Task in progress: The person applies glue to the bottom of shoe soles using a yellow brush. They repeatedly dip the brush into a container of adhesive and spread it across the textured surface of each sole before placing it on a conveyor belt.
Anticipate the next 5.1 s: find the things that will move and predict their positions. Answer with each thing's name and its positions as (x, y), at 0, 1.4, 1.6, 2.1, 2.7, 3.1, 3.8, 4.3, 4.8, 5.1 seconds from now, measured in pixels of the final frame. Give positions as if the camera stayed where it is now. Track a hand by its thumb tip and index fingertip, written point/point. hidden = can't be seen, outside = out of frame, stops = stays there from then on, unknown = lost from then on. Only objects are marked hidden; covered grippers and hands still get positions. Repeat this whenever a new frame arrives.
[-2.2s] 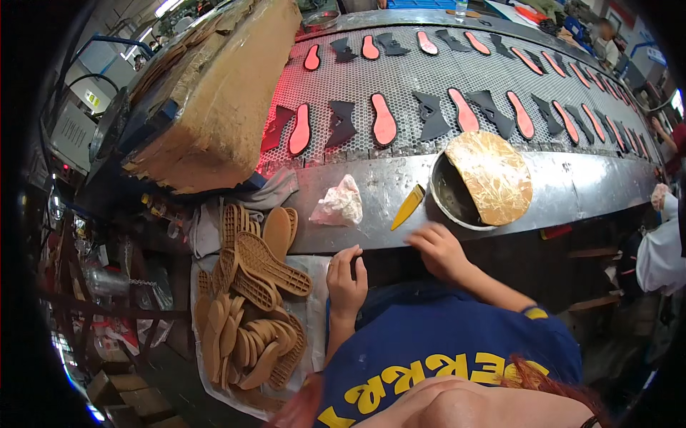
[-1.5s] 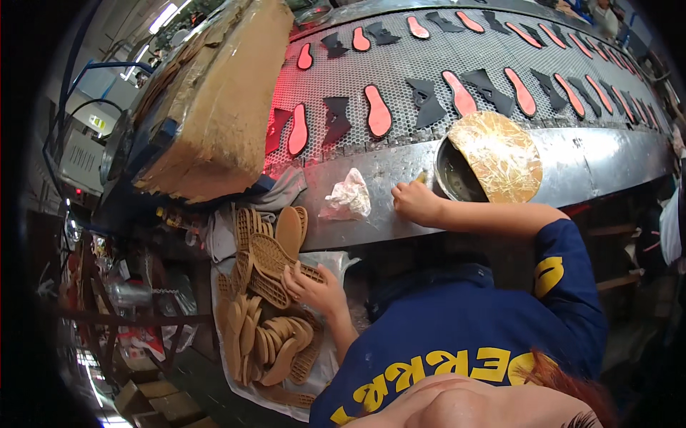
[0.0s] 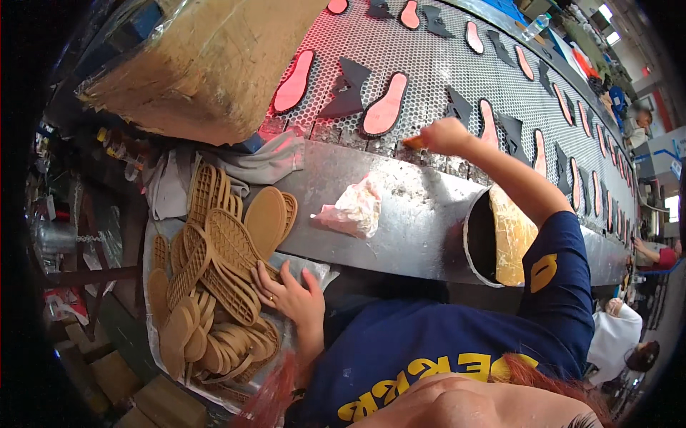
yellow glue brush: (418, 141) (484, 244) (503, 244) (492, 250) (528, 237) (526, 242) (504, 282) (483, 316) (485, 315) (490, 315)
tan rubber shoe sole: (242, 251) (353, 299) (361, 269) (406, 254) (463, 260) (491, 273) (497, 276) (477, 263) (465, 269) (470, 275)
left hand: (302, 271)/(285, 262) (330, 350)/(339, 293) (343, 333)/(323, 272) (387, 291)/(390, 256) (409, 282)/(440, 275) (439, 303)/(457, 285) (428, 304)/(457, 280) (397, 267)/(455, 249) (371, 258)/(447, 246) (382, 258)/(451, 249)
right hand: (430, 142)/(429, 139) (490, 250)/(496, 236) (507, 250)/(513, 241) (492, 254)/(495, 247) (546, 255)/(540, 241) (519, 284)/(526, 259) (508, 316)/(510, 290) (487, 341)/(492, 320) (504, 315)/(500, 310) (520, 301)/(507, 300)

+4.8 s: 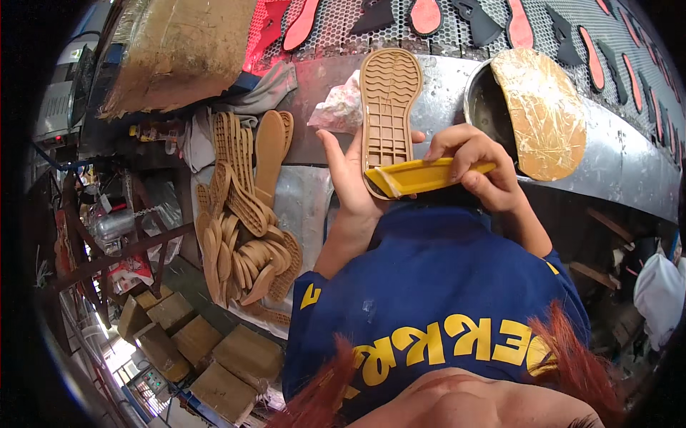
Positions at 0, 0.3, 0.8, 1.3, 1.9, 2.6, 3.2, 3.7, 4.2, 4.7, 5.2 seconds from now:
yellow glue brush: (423, 175) (426, 175) (491, 104) (484, 115) (454, 130) (394, 156) (333, 207) (358, 198) (424, 92) (434, 98) (410, 166)
tan rubber shoe sole: (389, 123) (396, 128) (393, 119) (328, 150) (339, 167) (337, 167) (352, 168) (364, 156) (362, 134) (378, 149) (374, 147)
left hand: (309, 135)/(389, 110) (314, 132)/(396, 113) (334, 130)/(397, 121) (374, 147)/(320, 110) (388, 164)/(334, 125) (354, 135)/(350, 104) (376, 181)/(382, 123) (385, 157)/(391, 113) (303, 134)/(371, 105) (328, 144)/(390, 128) (336, 129)/(386, 115)
right hand: (460, 180)/(456, 174) (474, 157)/(459, 158) (531, 111)/(517, 107) (491, 125)/(488, 120) (485, 155)/(474, 132) (403, 202)/(408, 156) (374, 273)/(368, 221) (400, 258)/(399, 221) (432, 110)/(437, 87) (429, 114)/(423, 90) (406, 161)/(388, 148)

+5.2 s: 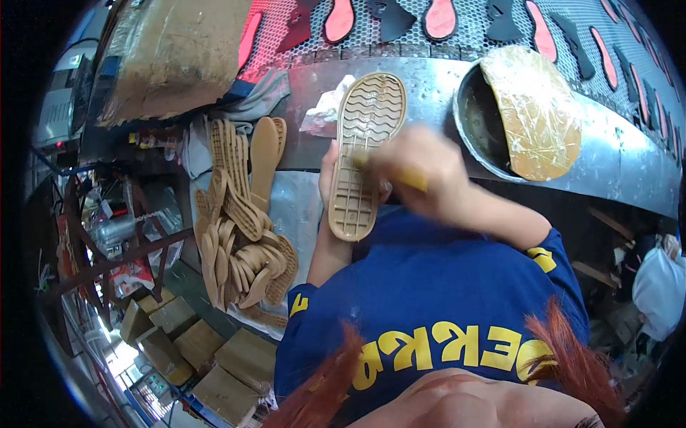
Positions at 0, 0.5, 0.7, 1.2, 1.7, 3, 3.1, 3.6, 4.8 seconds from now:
yellow glue brush: (399, 173) (399, 198) (473, 121) (525, 142) (499, 145) (477, 142) (473, 146) (451, 202) (512, 158)
tan rubber shoe sole: (362, 155) (362, 139) (339, 22) outside stops
tan rubber shoe sole: (264, 159) (264, 159) (264, 159) (264, 145) (250, 144) (439, 156) (439, 156) (420, 142) (431, 157)
left hand: (327, 138)/(377, 121) (337, 116)/(391, 97) (315, 5)/outside (285, 151)/(248, 135) (270, 167)/(239, 152) (392, 147)/(449, 146) (387, 146)/(449, 146) (380, 117)/(434, 106) (396, 120)/(447, 120)
right hand: (395, 169)/(375, 157) (405, 203)/(389, 193) (482, 124)/(482, 110) (528, 142)/(531, 138) (499, 145)/(499, 137) (469, 174)/(488, 144) (466, 180)/(485, 150) (451, 234)/(463, 207) (536, 160)/(534, 158)

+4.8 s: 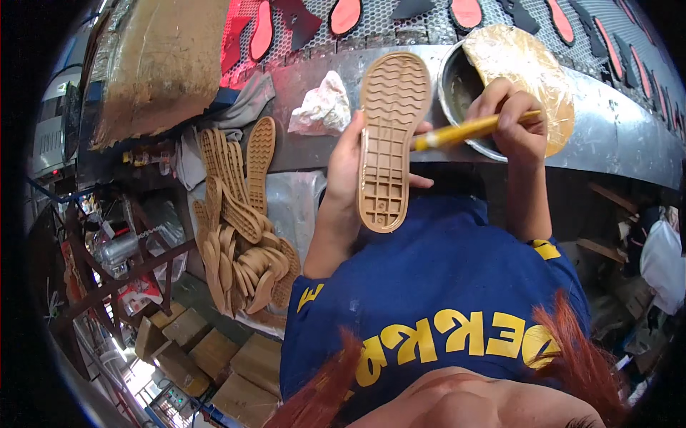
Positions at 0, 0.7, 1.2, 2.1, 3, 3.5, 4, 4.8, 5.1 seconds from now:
yellow glue brush: (472, 129) (488, 123) (456, 113) (331, 201) (359, 188) (352, 69) (349, 183) (507, 104) (515, 109)
tan rubber shoe sole: (389, 141) (329, 152) (343, 167) (355, 153) (364, 156) (339, 145) (341, 145) outside outside
left hand: (353, 111)/(405, 103) (375, 165)/(300, 121) (401, 177)/(342, 128) (361, 143)/(367, 121) (388, 154)/(387, 118) (292, 153)/(356, 119) (301, 135)/(362, 115) outside (294, 135)/(254, 118)
right hand: (500, 128)/(496, 126) (500, 122)/(495, 118) (462, 134)/(466, 120) (350, 272)/(349, 223) (387, 232)/(399, 206) (382, 105)/(365, 92) (387, 170)/(368, 165) (536, 123)/(540, 115) (527, 118)/(526, 110)

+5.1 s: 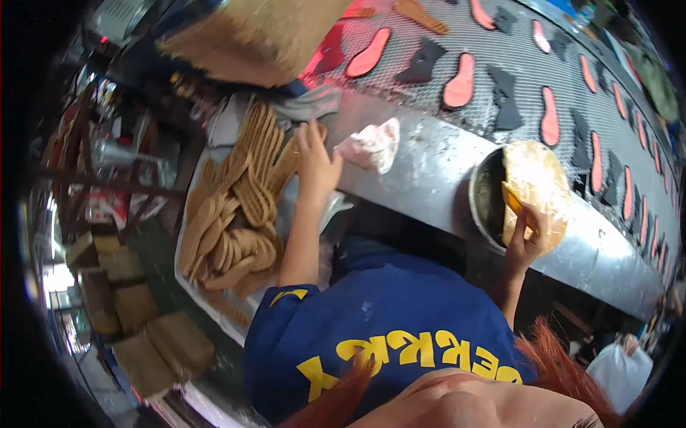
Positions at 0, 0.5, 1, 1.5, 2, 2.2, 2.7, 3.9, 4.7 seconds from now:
yellow glue brush: (517, 203) (496, 215) (499, 213) (526, 202) (502, 186) (482, 202) (459, 244) (514, 227) (521, 221)
tan rubber shoe sole: (293, 157) (292, 147) (258, 139) (446, 197) (459, 208) (455, 208) (444, 186) (457, 201) (420, 184)
left hand: (336, 150)/(314, 118) (289, 168)/(281, 144) (261, 140)/(272, 130) (416, 186)/(461, 191) (428, 203)/(469, 214) (414, 191)/(467, 209) (410, 156)/(463, 159) (438, 172)/(471, 181) (431, 228)/(399, 151)
right hand: (522, 212)/(524, 206) (500, 217)/(501, 212) (505, 214)/(506, 209) (534, 230)/(534, 213) (490, 220)/(506, 201) (482, 233)/(493, 214) (463, 272)/(468, 251) (543, 224)/(534, 222) (530, 224)/(528, 218)

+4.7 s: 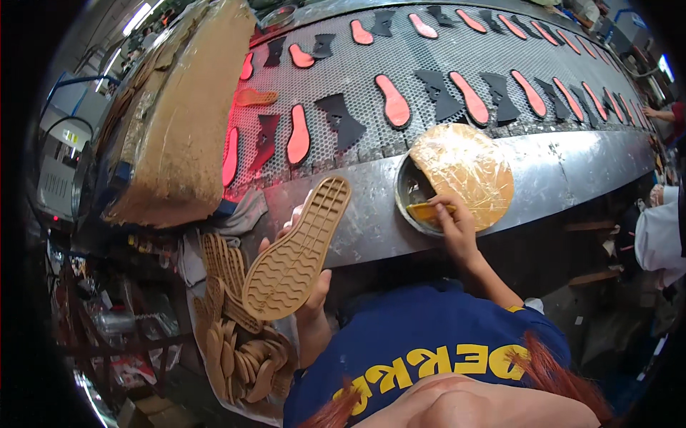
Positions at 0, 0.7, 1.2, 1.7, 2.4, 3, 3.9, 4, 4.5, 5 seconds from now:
yellow glue brush: (430, 210) (407, 202) (390, 237) (368, 267) (351, 288) (347, 192) (377, 257) (404, 253) (489, 183) hidden
tan rubber shoe sole: (299, 249) (336, 263) (347, 254) (356, 242) (371, 243) (342, 254) (356, 234) (350, 209) (312, 72) (312, 72)
left hand: (327, 276)/(267, 237) (376, 289)/(313, 248) (392, 266)/(330, 231) (379, 241)/(344, 211) (349, 243)/(360, 212) (285, 231)/(346, 204) (322, 196)/(364, 182) (313, 171)/(354, 155) (289, 138)/(285, 135) (246, 297)/(225, 296)
right hand: (441, 206)/(435, 202) (426, 225)/(425, 206) (404, 273)/(408, 243) (390, 309)/(391, 279) (391, 324)/(382, 299) (376, 226)/(363, 217) (401, 256)/(388, 247) (427, 249)/(417, 237) (521, 185)/(521, 175) (478, 200)/(472, 196)

